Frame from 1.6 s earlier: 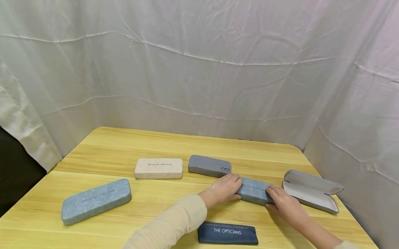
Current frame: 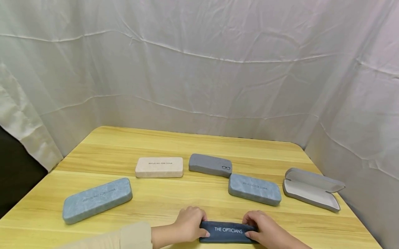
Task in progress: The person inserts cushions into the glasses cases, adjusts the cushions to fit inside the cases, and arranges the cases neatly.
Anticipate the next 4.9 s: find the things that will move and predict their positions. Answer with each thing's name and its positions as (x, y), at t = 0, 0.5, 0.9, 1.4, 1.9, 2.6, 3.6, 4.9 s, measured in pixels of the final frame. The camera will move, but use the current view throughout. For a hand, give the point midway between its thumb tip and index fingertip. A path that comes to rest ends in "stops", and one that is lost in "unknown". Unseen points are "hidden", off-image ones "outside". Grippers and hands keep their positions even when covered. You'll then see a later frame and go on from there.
navy cloth cushion with lettering: (229, 232) (230, 228) (236, 225) (249, 215) (262, 207) (282, 197) (290, 187) (293, 194)
left hand: (210, 232) (210, 227) (214, 217) (226, 206) (240, 196) (259, 187) (273, 181) (275, 184)
right hand: (244, 231) (247, 228) (251, 228) (266, 218) (280, 212) (300, 201) (305, 188) (307, 196)

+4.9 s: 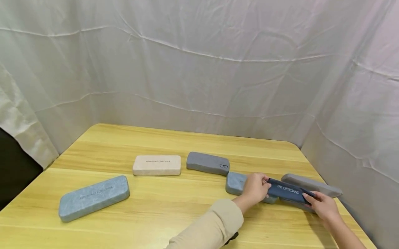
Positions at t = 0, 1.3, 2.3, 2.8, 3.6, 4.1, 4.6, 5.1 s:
navy cloth cushion with lettering: (289, 192) (305, 199) hidden hidden (305, 206) stops
gray glasses case with pale lining: (310, 188) (310, 188) (309, 200) (306, 200) (306, 198) (303, 198) stops
left hand: (272, 182) (297, 218) (289, 222) (286, 219) (296, 202) (295, 197) (293, 192) (294, 190)
right hand: (302, 194) (331, 202) unknown

